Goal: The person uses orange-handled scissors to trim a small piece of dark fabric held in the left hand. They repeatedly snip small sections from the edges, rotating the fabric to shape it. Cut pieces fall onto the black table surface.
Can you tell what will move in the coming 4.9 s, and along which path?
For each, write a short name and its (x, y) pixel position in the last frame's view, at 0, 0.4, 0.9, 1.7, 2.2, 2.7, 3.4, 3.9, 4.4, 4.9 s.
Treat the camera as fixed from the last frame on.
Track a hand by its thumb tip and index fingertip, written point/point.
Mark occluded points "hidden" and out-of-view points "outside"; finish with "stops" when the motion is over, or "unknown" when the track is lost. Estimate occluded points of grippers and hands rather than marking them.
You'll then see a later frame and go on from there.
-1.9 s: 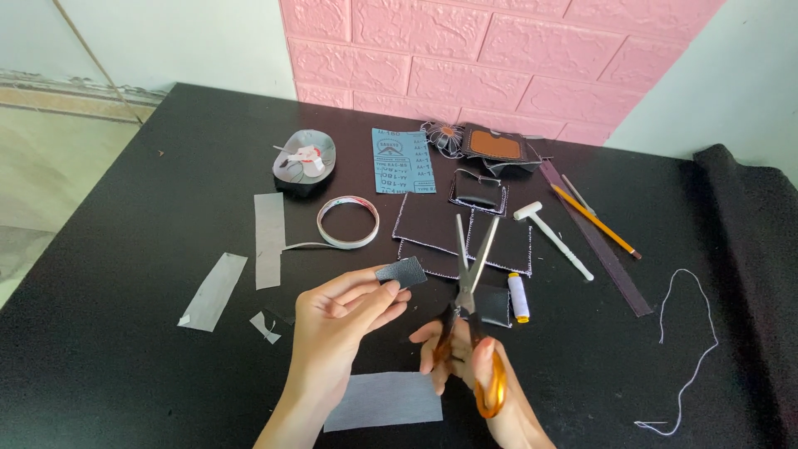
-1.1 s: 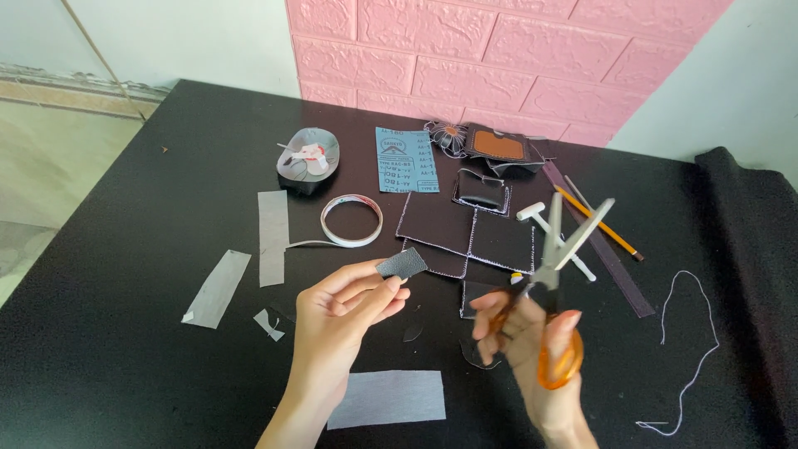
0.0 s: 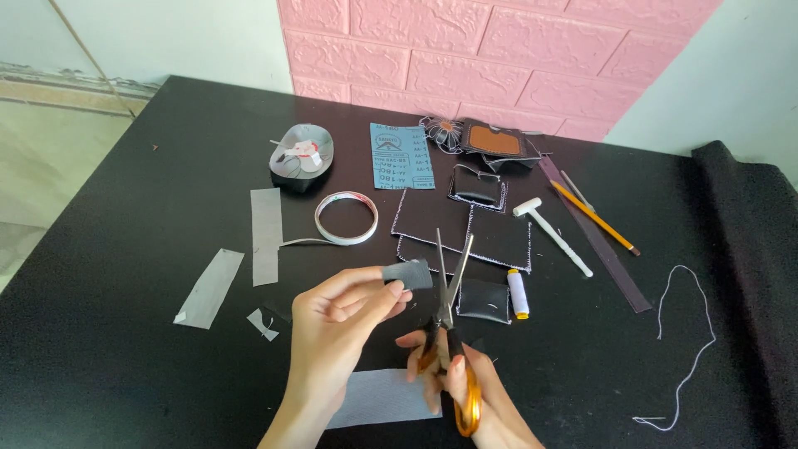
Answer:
orange-handled scissors: (445, 327) (432, 348) (430, 341) (422, 340) (425, 342) (430, 346) (368, 373) (285, 368) (345, 306) (427, 274)
small dark fabric piece: (408, 274) (404, 276) (413, 287) (396, 280) (397, 288) (393, 292) (329, 328) (238, 325) (245, 328) (393, 277)
left hand: (397, 289)/(395, 274) (394, 285)/(395, 250) (405, 291)/(388, 255) (389, 281)/(375, 252) (392, 288)/(374, 243) (386, 287)/(368, 237) (315, 326)/(301, 270) (227, 329)/(226, 297) (231, 317)/(233, 320) (396, 278)/(385, 280)
right hand: (459, 345)/(400, 344) (435, 373)/(396, 370) (431, 368)/(390, 359) (419, 376)/(424, 410) (424, 377)/(433, 415) (435, 383)/(433, 407) (368, 410)/(379, 434) (282, 404)/(302, 437) (328, 343)/(312, 351) (384, 312)/(385, 307)

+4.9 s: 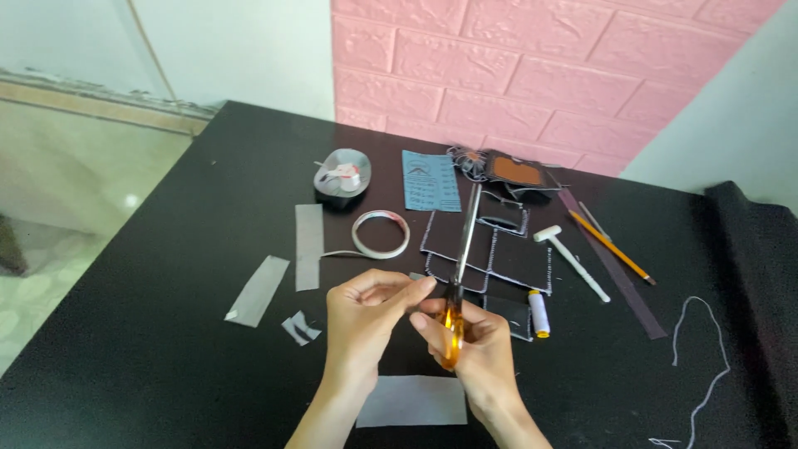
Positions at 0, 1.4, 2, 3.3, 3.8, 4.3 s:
orange-handled scissors: (456, 284) (428, 319) (424, 320) (425, 329) (433, 337) (432, 335)
small dark fabric piece: (426, 284) (416, 263) (411, 262) (400, 276) (400, 287) (405, 291)
left hand: (432, 284)/(420, 286) (413, 281)/(403, 265) (403, 278)/(398, 261) (392, 291)/(391, 264) (392, 300)/(394, 274) (398, 303)/(399, 278)
right hand: (417, 316)/(417, 312) (432, 350)/(400, 369) (429, 350)/(398, 362) (427, 362)/(404, 372) (426, 366)/(415, 377) (436, 360)/(412, 377)

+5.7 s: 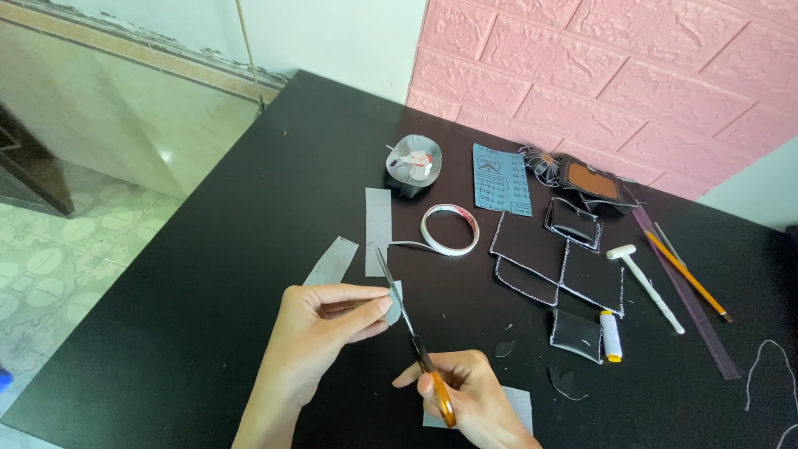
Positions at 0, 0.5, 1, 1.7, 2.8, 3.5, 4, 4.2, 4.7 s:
orange-handled scissors: (415, 340) (495, 297) (582, 321) (603, 314) (605, 326) (532, 339) (536, 336) (538, 336) (552, 330)
small dark fabric piece: (393, 303) (416, 291) (504, 313) (519, 295) (535, 306) (517, 286) (514, 291) (516, 291) (509, 285)
left hand: (389, 306)/(391, 286) (418, 297)/(416, 284) (494, 326)/(512, 295) (527, 316)/(516, 302) (538, 315)/(536, 311) (512, 295)/(509, 294) (509, 305)/(503, 288) (509, 303)/(506, 284) (508, 302)/(503, 294)
right hand: (419, 370)/(397, 391) (470, 316)/(438, 330) (512, 334)/(514, 336) (540, 323)/(538, 323) (540, 327)/(539, 326) (549, 366)/(477, 372) (550, 360)/(477, 366) (550, 358)/(478, 364) (562, 349)/(489, 353)

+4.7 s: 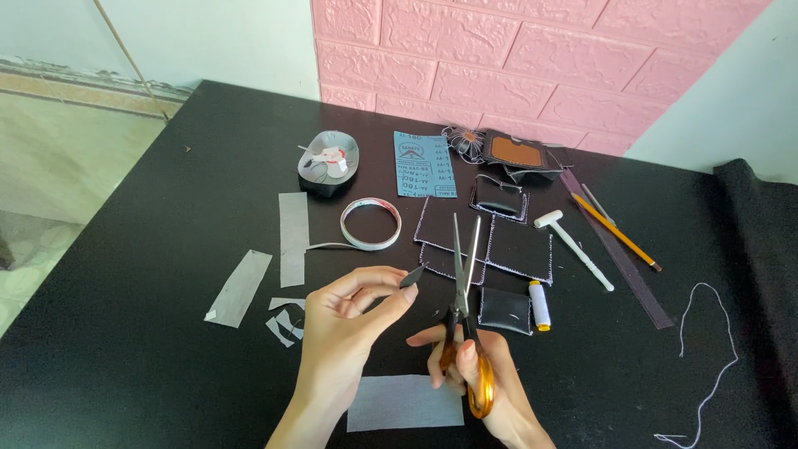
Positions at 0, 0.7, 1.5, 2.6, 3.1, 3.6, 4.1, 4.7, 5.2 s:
orange-handled scissors: (463, 314) (449, 322) (430, 335) (433, 337) (434, 337) (420, 348) (363, 374) (399, 373) (556, 390)
small dark fabric piece: (411, 277) (409, 280) (412, 286) (404, 281) (403, 283) (383, 298) (316, 335) (294, 341) (383, 361)
left hand: (412, 294)/(407, 287) (399, 286)/(403, 262) (407, 289)/(392, 253) (399, 285)/(384, 249) (395, 283)/(383, 250) (378, 302)/(367, 262) (306, 335)/(298, 292) (286, 350)/(281, 311) (377, 383)/(363, 369)
right hand: (464, 334)/(410, 347) (456, 342)/(403, 358) (424, 355)/(403, 384) (424, 359)/(395, 380) (430, 361)/(402, 384) (422, 378)/(395, 400) (363, 405)/(352, 433) (408, 403)/(353, 410) (564, 423)/(488, 404)

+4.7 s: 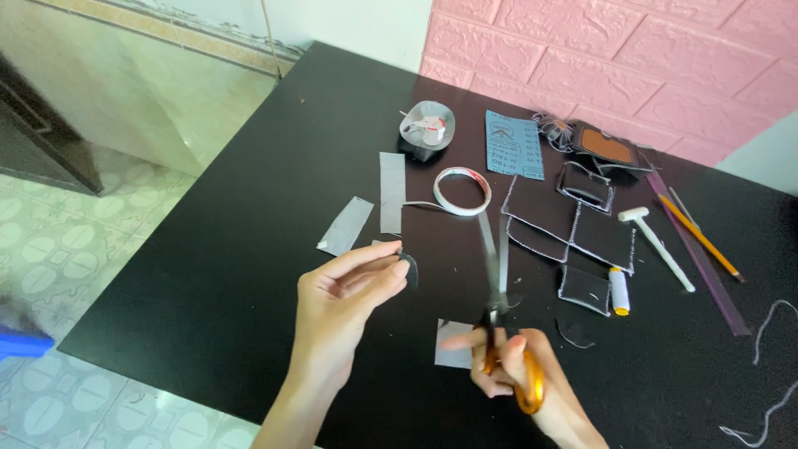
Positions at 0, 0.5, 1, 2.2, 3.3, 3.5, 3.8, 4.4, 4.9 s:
orange-handled scissors: (497, 314) (638, 359) (663, 406) (528, 408) (511, 392) (509, 371) (502, 360) (490, 362) (495, 371)
small dark fabric piece: (409, 269) (492, 297) (478, 316) (514, 371) (507, 346) (499, 321) (492, 309) (477, 311) (478, 314)
left hand: (406, 274)/(397, 244) (486, 314)/(472, 302) (484, 335)/(475, 313) (514, 369)/(517, 368) (501, 352)/(502, 341) (495, 322)/(493, 314) (487, 315)/(482, 301) (471, 314)/(471, 306) (471, 314)/(474, 312)
right hand: (513, 335)/(443, 343) (651, 383)/(559, 366) (665, 429)/(576, 405) (541, 445)/(476, 422) (520, 436)/(454, 422) (523, 397)/(505, 444) (521, 392)/(440, 393) (503, 395)/(438, 404) (515, 405)/(444, 410)

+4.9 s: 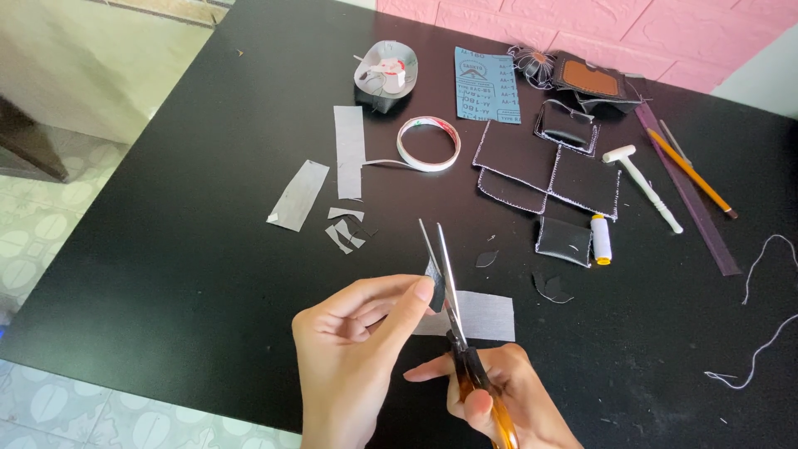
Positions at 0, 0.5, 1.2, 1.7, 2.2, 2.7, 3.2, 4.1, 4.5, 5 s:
orange-handled scissors: (460, 344) (457, 345) (456, 349) (453, 348) (446, 346) (433, 343) (422, 335) (400, 320) (454, 298) (699, 350)
small dark fabric piece: (435, 287) (432, 289) (419, 293) (411, 293) (406, 298) (391, 296) (380, 288) (356, 271) (347, 259) (416, 266)
left hand: (426, 288)/(433, 284) (425, 290)/(428, 279) (411, 289)/(416, 290) (406, 287)/(410, 284) (401, 293)/(406, 296) (388, 288)/(396, 295) (372, 285)/(379, 288) (350, 269)/(359, 271) (340, 264)/(342, 248) (415, 274)/(414, 267)
right hand: (475, 386)/(411, 386) (468, 385)/(415, 388) (465, 388)/(420, 396) (443, 385)/(420, 394) (446, 384)/(414, 394) (434, 375)/(401, 394) (422, 372)/(397, 393) (395, 345)/(376, 387) (433, 341)/(418, 340) (706, 384)/(700, 388)

